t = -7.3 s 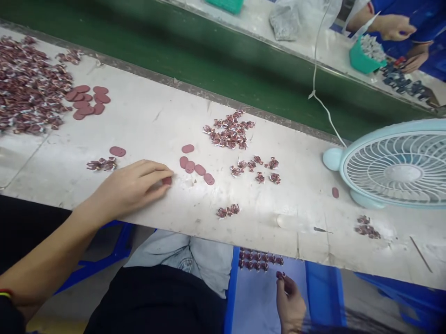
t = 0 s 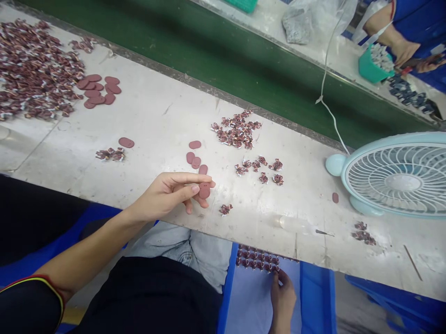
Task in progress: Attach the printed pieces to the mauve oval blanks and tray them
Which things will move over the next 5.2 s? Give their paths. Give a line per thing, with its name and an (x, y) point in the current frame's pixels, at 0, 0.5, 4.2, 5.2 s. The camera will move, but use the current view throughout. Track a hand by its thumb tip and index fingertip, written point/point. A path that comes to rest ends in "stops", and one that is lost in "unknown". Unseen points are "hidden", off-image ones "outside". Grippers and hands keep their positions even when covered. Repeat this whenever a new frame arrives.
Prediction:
mauve oval blank: (204, 190) (199, 188) (196, 210) (218, 234)
printed piece: (225, 209) (225, 209) (227, 209) (218, 232)
left hand: (205, 188)/(214, 182) (200, 185)/(207, 179) (194, 210)/(203, 205) (215, 249)/(209, 238)
right hand: (278, 268)/(278, 275) (266, 267)/(269, 271) (224, 212)/(232, 219) unknown

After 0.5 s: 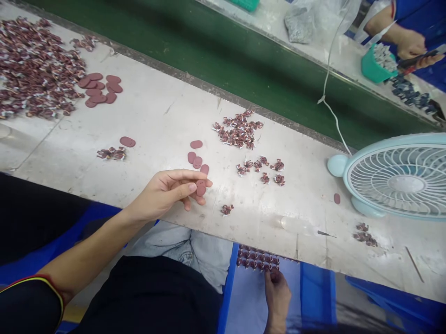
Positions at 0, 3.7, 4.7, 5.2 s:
mauve oval blank: (201, 188) (197, 210) (219, 234) (219, 232)
printed piece: (227, 210) (228, 209) (220, 232) (220, 230)
left hand: (201, 185)/(208, 179) (195, 210)/(204, 205) (216, 250)/(210, 238) (220, 243)/(215, 240)
right hand: (266, 267)/(269, 271) (225, 212)/(232, 219) unknown

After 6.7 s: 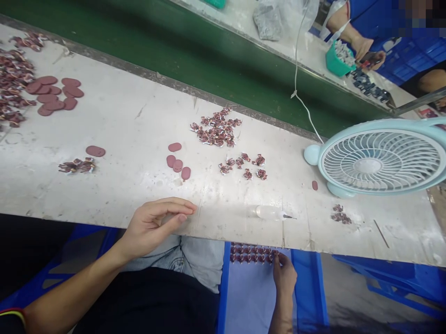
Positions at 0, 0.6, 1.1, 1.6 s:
right hand: (278, 246)/(275, 255) (278, 245)/(276, 254) (288, 255)/(289, 260) (226, 190)/(247, 175)

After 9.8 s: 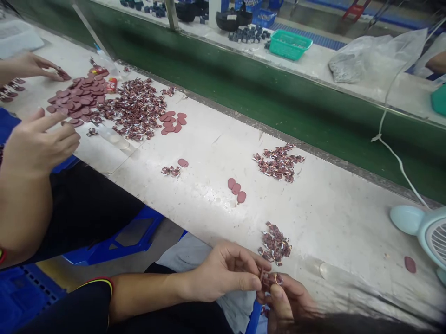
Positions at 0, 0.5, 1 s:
mauve oval blank: (236, 188) (233, 199) (230, 210)
left hand: (262, 288)/(257, 278) (228, 195)/(238, 195) (227, 214)/(238, 212)

